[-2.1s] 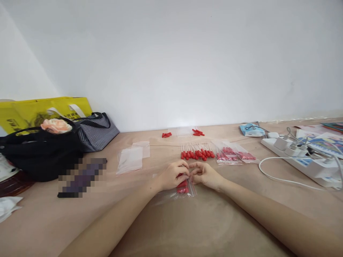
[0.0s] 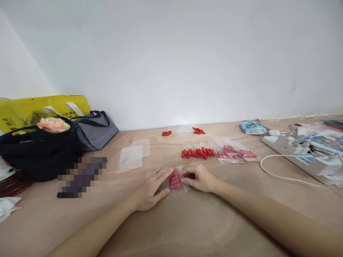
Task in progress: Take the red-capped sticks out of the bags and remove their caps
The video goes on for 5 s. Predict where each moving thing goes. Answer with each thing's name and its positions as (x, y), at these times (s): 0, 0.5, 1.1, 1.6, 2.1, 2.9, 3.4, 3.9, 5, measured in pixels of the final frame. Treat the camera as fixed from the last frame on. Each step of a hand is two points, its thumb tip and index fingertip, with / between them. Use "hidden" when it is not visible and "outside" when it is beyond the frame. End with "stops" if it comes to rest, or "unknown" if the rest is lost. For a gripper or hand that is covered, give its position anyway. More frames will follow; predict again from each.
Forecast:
clear zip bag: (168, 183) (169, 183) (169, 184) (170, 185) (171, 185) (170, 186) (170, 186) (170, 186) (194, 192)
bunch of red-capped sticks: (175, 183) (175, 182) (183, 180) (192, 174) (209, 144) (178, 155) stops
pair of red-capped sticks: (174, 176) (173, 176) (174, 176) (175, 177) (175, 176) (176, 179) (176, 179) (176, 179) (182, 181)
left hand: (168, 191)/(173, 171) (169, 188)/(174, 170) (169, 190)/(173, 171) (169, 190)/(173, 173) (167, 178)/(172, 171) (178, 150)/(175, 148) (180, 152)/(178, 148) (171, 161)/(171, 158) (175, 174)/(177, 174)
right hand: (183, 180)/(180, 180) (178, 192)/(179, 181) (187, 189)/(183, 181) (191, 185)/(189, 177) (207, 148)/(205, 146) (174, 156)/(177, 154) (201, 171)/(200, 173) (196, 176)/(194, 177) (190, 173)/(186, 170)

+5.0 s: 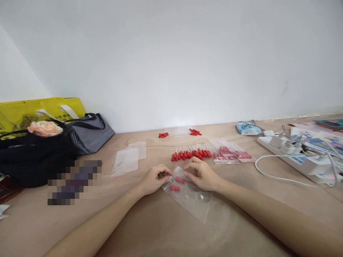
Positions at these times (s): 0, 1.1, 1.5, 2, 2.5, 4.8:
clear zip bag: (190, 195) (184, 189) (184, 189) (184, 189) (184, 189) (114, 169)
pair of red-capped sticks: (178, 184) (158, 185) (138, 202) (168, 156) hidden (169, 157)
left hand: (171, 177)/(173, 177) (158, 189)/(162, 186) (151, 195)/(146, 195) (171, 150)/(170, 152) unknown
right hand: (186, 176)/(182, 172) (191, 187)/(190, 181) (191, 187)/(189, 181) (189, 186)/(189, 184) (189, 186)/(188, 184) unknown

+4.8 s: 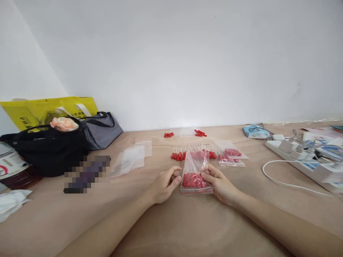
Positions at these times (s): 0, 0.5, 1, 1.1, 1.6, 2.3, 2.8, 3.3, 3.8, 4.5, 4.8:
clear zip bag: hidden (194, 177) (190, 179) (189, 180) (186, 190) (188, 189) stops
bunch of red-capped sticks: hidden (194, 184) (190, 185) (188, 185) (180, 192) (184, 191) (185, 191) (185, 190) stops
left hand: (180, 177)/(181, 171) (182, 184)/(189, 176) (182, 181)/(178, 168) (182, 179)/(176, 167) (176, 176)/(174, 166) (181, 184)/(175, 170) (183, 188)/(177, 171) (183, 184)/(178, 172) (179, 180)/(175, 170) (177, 182)/(175, 185) (176, 182)/(174, 185)

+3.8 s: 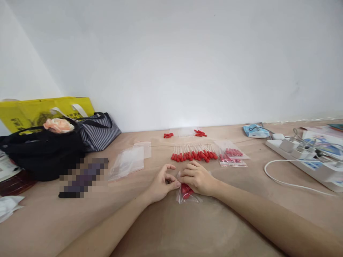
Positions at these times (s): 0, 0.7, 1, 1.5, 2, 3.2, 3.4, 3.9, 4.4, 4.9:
clear zip bag: (191, 191) (192, 191) (192, 191) (194, 192) (194, 185) (188, 184) (191, 179) stops
bunch of red-capped sticks: (186, 191) (187, 191) (187, 191) (187, 192) (185, 186) (187, 188) (186, 183) (186, 181) (186, 180) (183, 179)
left hand: (181, 182)/(176, 172) (178, 184)/(177, 187) (177, 185)/(175, 187) (179, 188)/(180, 190) (178, 187)/(177, 191) (176, 185)/(176, 189) (173, 182)/(178, 184) (177, 175)/(178, 179) (185, 186)/(185, 179) (181, 185)/(181, 181)
right hand: (182, 181)/(180, 184) (183, 181)/(185, 184) (183, 180)/(185, 184) (183, 185)/(182, 186) (183, 187)/(180, 187) (186, 181)/(183, 182) (193, 184)/(188, 175) (202, 185)/(194, 174) (199, 180)/(195, 175) (198, 179)/(196, 174)

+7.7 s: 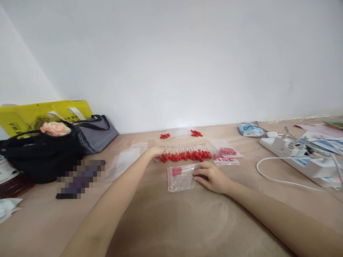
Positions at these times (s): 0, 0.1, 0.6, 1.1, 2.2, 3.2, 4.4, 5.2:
clear zip bag: (186, 178) (186, 177) (186, 178) (185, 178) (187, 185) (185, 185) (184, 185) (179, 186)
pair of red-capped sticks: (177, 171) (177, 171) (177, 171) (177, 171) (177, 179) (153, 201) (168, 152) (168, 156)
left hand: (170, 150)/(166, 154) (168, 152)/(164, 155) (164, 155)/(163, 158) (170, 177)/(171, 177) (176, 184)/(174, 180) (162, 198)/(159, 198) (173, 145)/(171, 146) (175, 193)/(182, 178)
right hand: (196, 179)/(192, 177) (196, 179)/(192, 177) (196, 179)/(192, 177) (191, 178)/(187, 170) (194, 181)/(184, 177) (193, 181)/(185, 178) (193, 181)/(185, 178) (192, 188)/(184, 176)

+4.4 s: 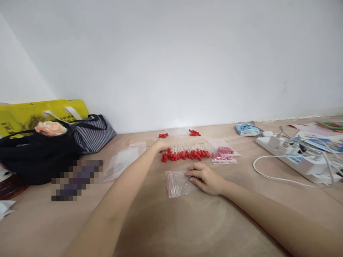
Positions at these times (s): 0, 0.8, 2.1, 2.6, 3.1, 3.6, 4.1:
clear zip bag: (183, 183) (178, 185) (115, 165) stops
clear zip bag of red-capped sticks: (225, 149) (225, 149) (226, 149) (243, 133) (194, 200) (185, 191) (191, 191)
left hand: (172, 145)/(170, 145) (174, 192)/(181, 177) (125, 164)/(122, 157) (134, 168)/(133, 160) (165, 169)/(168, 173) (176, 173)/(171, 178) (178, 183)/(172, 187)
right hand: (191, 180)/(184, 177) (191, 187)/(182, 176) (235, 155)/(230, 148) (246, 136)/(245, 137) (180, 172)/(185, 173) (178, 184)/(178, 169) (184, 189)/(175, 178)

